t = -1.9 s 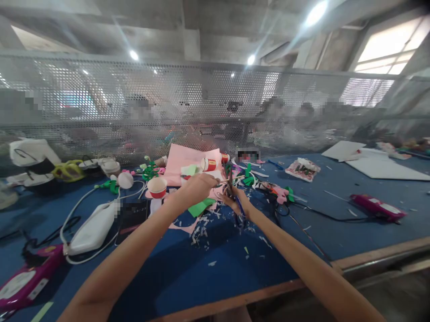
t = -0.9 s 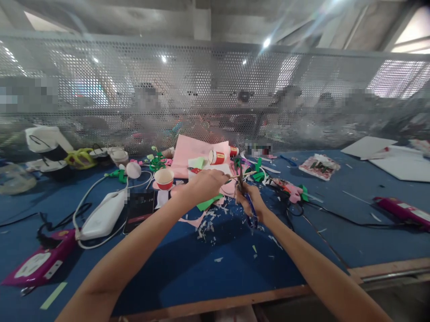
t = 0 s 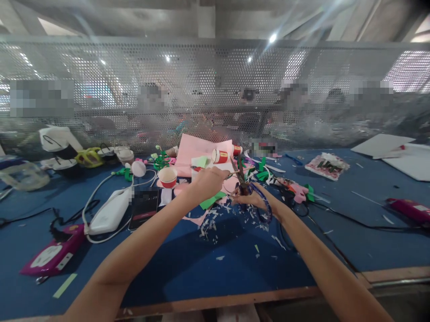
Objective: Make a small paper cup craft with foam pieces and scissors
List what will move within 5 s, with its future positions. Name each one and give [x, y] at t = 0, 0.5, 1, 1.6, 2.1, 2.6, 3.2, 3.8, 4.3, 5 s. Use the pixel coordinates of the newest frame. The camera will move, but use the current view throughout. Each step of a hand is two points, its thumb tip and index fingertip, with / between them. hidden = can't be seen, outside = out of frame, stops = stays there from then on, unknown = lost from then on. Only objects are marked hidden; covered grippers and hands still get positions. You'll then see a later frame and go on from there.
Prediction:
left hand: [217, 177]/[224, 177] [215, 177]/[221, 177] [213, 177]/[220, 176] [218, 180]/[226, 179] [216, 179]/[224, 180] [221, 181]/[229, 180] [220, 182]/[226, 182] [223, 180]/[224, 187] [224, 181]/[227, 183] [224, 181]/[228, 185]

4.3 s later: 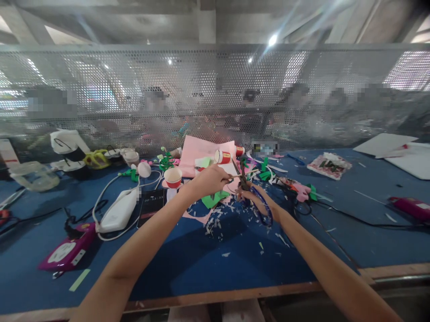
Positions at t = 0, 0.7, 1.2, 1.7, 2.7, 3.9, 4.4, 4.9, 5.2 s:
small teal foam piece: [234, 177] [236, 177] [235, 176] [233, 178] [233, 180] [234, 181] [235, 181] [234, 184] [233, 186]
left hand: [228, 179]/[231, 182] [228, 180]/[232, 184] [224, 180]/[229, 182] [224, 183]/[227, 184] [221, 188]/[230, 180] [223, 187]/[229, 183] [223, 190]/[231, 183] [226, 189]/[228, 194] [228, 191]/[229, 197]

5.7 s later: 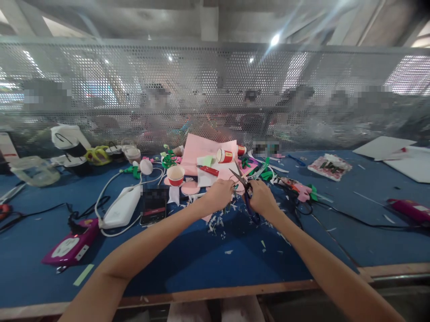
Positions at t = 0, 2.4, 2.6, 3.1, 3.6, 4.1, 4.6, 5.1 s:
large blue-handled scissors: [247, 190] [253, 185] [253, 184] [250, 184] [247, 190] [248, 190] [247, 191] [249, 186]
small teal foam piece: [235, 186] [226, 174] [227, 175] [221, 191] [226, 195] stops
left hand: [229, 193]/[229, 193] [227, 176]/[224, 178] [228, 177]/[224, 178] [223, 193]/[224, 198] [227, 197]/[229, 202] [227, 197]/[228, 202] stops
right hand: [245, 193]/[246, 188] [248, 177]/[245, 178] [248, 178]/[247, 187] [243, 187]/[250, 184] [246, 192]/[250, 189] [246, 192]/[250, 188] [246, 192]/[249, 190] [248, 188]/[251, 188]

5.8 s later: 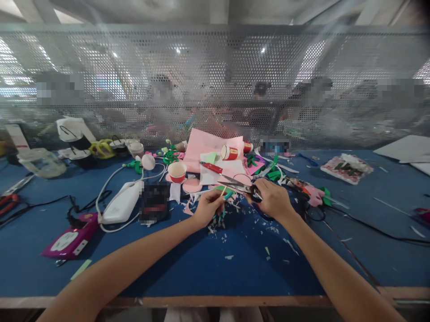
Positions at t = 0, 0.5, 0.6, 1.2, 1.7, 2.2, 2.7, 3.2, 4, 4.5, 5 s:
large blue-handled scissors: [249, 191] [250, 191] [251, 191] [252, 191] [252, 193] [254, 194] [259, 187] [255, 192] [252, 196] stops
right hand: [248, 193]/[253, 189] [248, 193]/[253, 191] [249, 193]/[253, 191] [248, 195]/[253, 194] [249, 198]/[253, 195] [253, 197]/[256, 199] [252, 192]/[258, 194] [250, 196]/[254, 193] [249, 203]/[254, 199] [248, 203]/[254, 198] [250, 204]/[256, 201]

